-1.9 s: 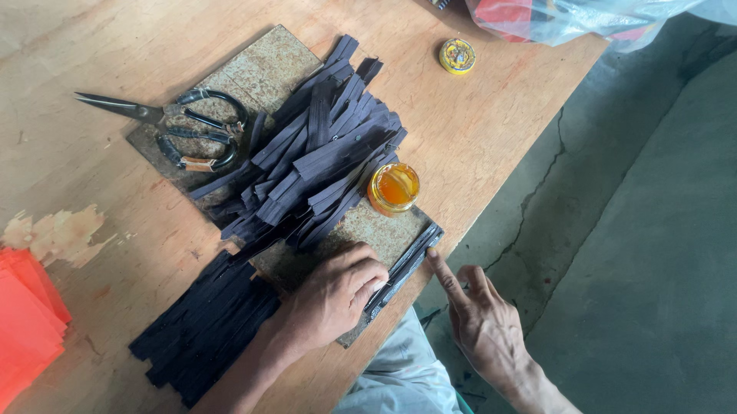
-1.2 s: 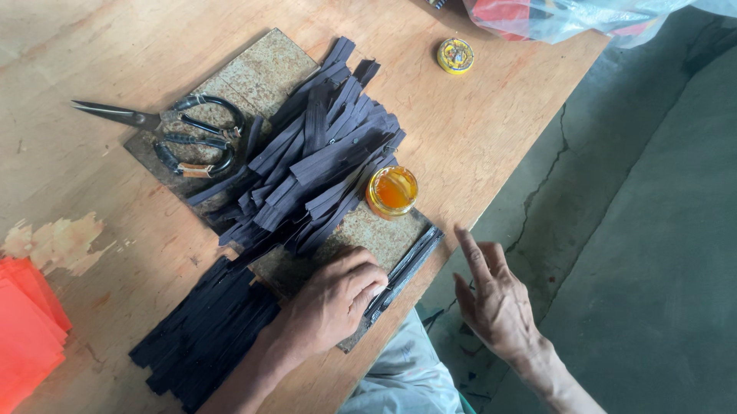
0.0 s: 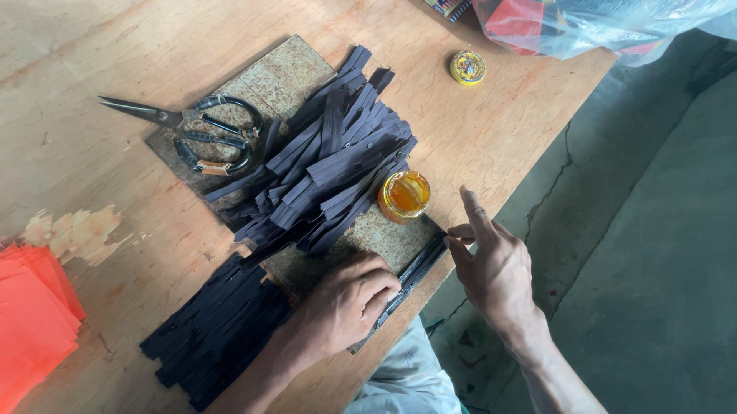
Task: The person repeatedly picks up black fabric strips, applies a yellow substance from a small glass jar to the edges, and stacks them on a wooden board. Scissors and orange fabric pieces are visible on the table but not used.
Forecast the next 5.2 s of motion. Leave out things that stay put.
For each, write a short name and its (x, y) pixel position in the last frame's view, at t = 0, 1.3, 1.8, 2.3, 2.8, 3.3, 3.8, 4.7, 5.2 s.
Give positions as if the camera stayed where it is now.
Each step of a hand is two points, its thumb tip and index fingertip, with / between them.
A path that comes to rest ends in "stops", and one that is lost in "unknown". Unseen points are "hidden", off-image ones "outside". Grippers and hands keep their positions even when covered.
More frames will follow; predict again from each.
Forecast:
black zipper strip: (403, 285) (178, 294) (191, 283) (191, 281) (186, 283) (184, 288) (184, 288) hidden hidden
black zipper strip: hidden hidden hidden hidden hidden hidden (346, 210) (425, 263) (423, 260)
left hand: (390, 295)/(391, 290) (98, 350)/(99, 337) (134, 336)/(129, 326) (143, 331)/(139, 322) (136, 332)/(135, 318) (306, 262)/(306, 261) (337, 230)/(328, 234) (426, 266)/(435, 261) (428, 270)/(433, 264)
right hand: (449, 243)/(466, 189) (207, 264)/(195, 214) (221, 252)/(200, 207) (225, 247)/(194, 207) (224, 230)/(186, 195) (364, 185)/(377, 125) (444, 226)/(452, 181) (501, 282)/(509, 237) (464, 275)/(469, 223)

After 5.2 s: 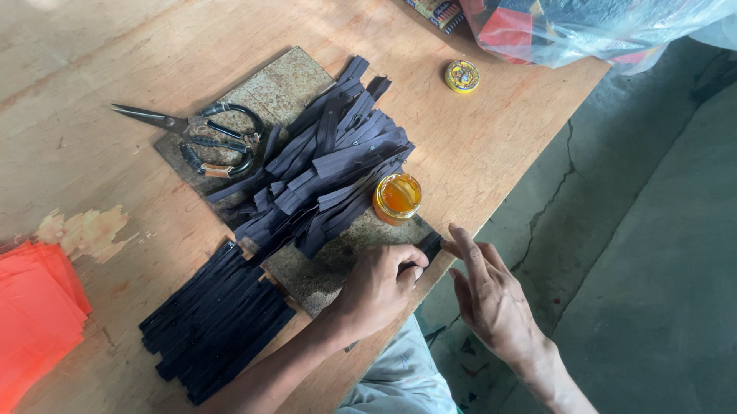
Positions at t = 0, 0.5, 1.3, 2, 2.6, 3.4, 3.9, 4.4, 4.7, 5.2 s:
black zipper strip: (415, 260) (405, 278) (404, 275) (424, 247) (427, 248) (407, 279) stops
left hand: (420, 269)/(424, 263) (390, 294)/(369, 277) (381, 314)/(392, 292) (425, 265)/(428, 250) (424, 261)/(426, 245) (413, 255)/(417, 248) (414, 251)/(414, 253) (410, 258)/(417, 248) (417, 251)/(415, 253) (418, 251)/(413, 254)
right hand: (455, 275)/(458, 223) (451, 256)/(450, 214) (443, 251)/(456, 207) (428, 244)/(397, 198) (423, 227)/(396, 188) (464, 303)/(479, 232) (433, 322)/(448, 240) (430, 343)/(426, 285) (434, 320)/(450, 243) (418, 329)/(440, 249)

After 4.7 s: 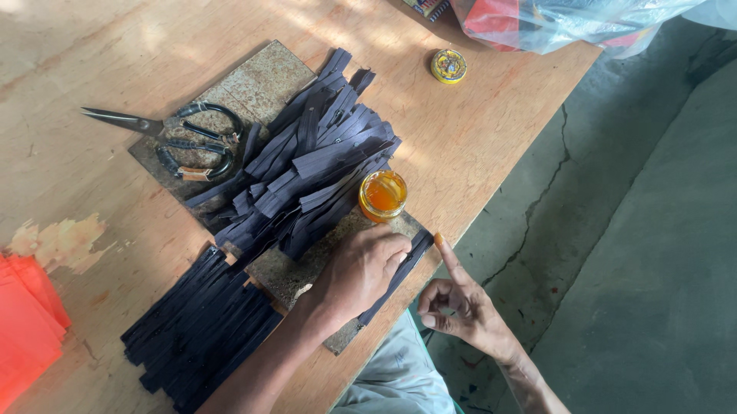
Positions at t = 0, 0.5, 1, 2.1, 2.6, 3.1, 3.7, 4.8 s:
black zipper strip: (397, 277) (397, 277) (396, 277) (397, 276) (396, 277) (397, 276) (402, 253) (386, 280)
left hand: (405, 251)/(403, 252) (405, 250)/(401, 253) (402, 252)/(401, 254) (395, 248)/(388, 257) (401, 250)/(394, 255) (403, 248)/(395, 254) (388, 268)/(400, 249) (368, 294)/(370, 293)
right hand: (425, 320)/(440, 239) (409, 329)/(429, 247) (397, 365)/(394, 293) (401, 356)/(371, 318) (444, 315)/(418, 270) (423, 344)/(389, 305) (388, 304)/(412, 228) (426, 237)/(453, 200)

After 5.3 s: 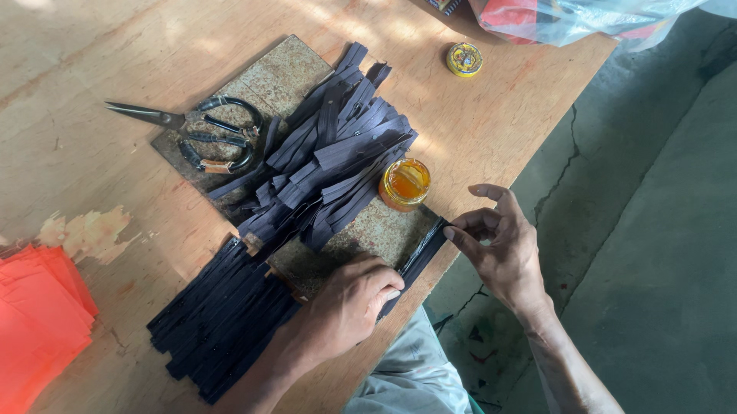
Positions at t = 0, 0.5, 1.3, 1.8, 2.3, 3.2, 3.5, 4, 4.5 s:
right hand: (446, 231)/(473, 192) (453, 232)/(480, 193) (448, 235)/(487, 190) (445, 236)/(423, 180) (419, 216)/(391, 180) (463, 304)/(476, 220) (446, 316)/(462, 233) (437, 318)/(453, 235) (422, 351)/(417, 279)

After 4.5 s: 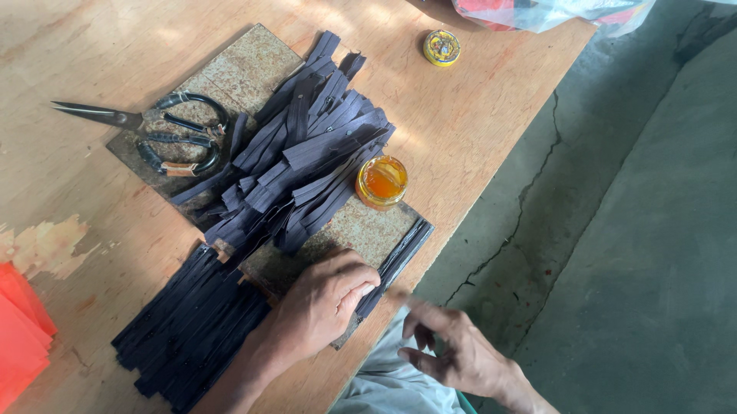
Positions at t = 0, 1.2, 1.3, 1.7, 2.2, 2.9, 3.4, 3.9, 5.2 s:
black zipper strip: (390, 271) (387, 273) (387, 274) (386, 273) (387, 273) (387, 270) (389, 272) (382, 281) (117, 297)
left hand: (369, 286)/(373, 283) (364, 286)/(369, 281) (365, 285)/(367, 282) (366, 284)/(367, 281) (364, 288)/(368, 282) (364, 286)/(368, 281) (368, 287)/(372, 282) (368, 291)/(371, 284) (96, 335)/(96, 323)
right hand: (405, 353)/(397, 280) (409, 349)/(377, 308) (406, 350)/(380, 307) (400, 348)/(384, 305) (399, 354)/(366, 319) (457, 302)/(413, 262) (440, 228)/(462, 178) (424, 231)/(450, 169) (177, 256)/(139, 186)

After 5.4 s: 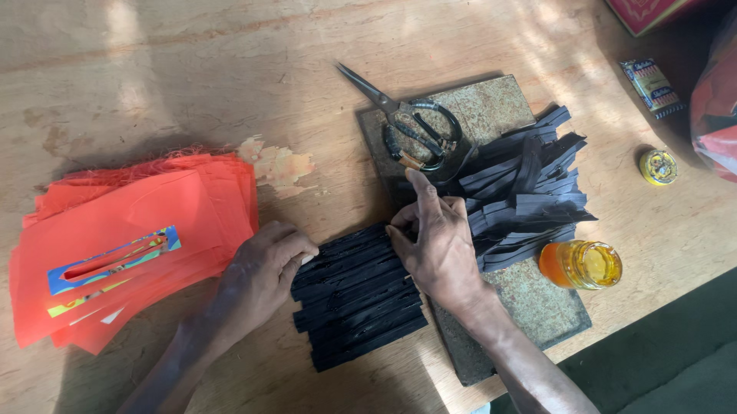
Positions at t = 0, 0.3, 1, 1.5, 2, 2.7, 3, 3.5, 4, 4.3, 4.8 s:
black zipper strip: hidden hidden hidden hidden hidden (554, 358) (567, 342) (569, 340) (573, 342) (572, 348) (557, 344)
left hand: (302, 258)/(309, 251) (308, 260)/(313, 251) (310, 265)/(313, 258) (411, 267)/(411, 250) (552, 232)/(540, 232) (548, 361)/(556, 355) (581, 346)/(587, 333) (566, 351)/(573, 333) (565, 354)/(570, 338) (549, 362)/(551, 325) (527, 364)/(520, 330)
right hand: (390, 232)/(411, 168) (391, 232)/(406, 169) (446, 217)/(459, 169) (679, 261)/outside (722, 327)/outside outside outside (635, 380)/(681, 336) (621, 370)/(670, 328) (618, 346)/(667, 310) (592, 343)/(654, 306)

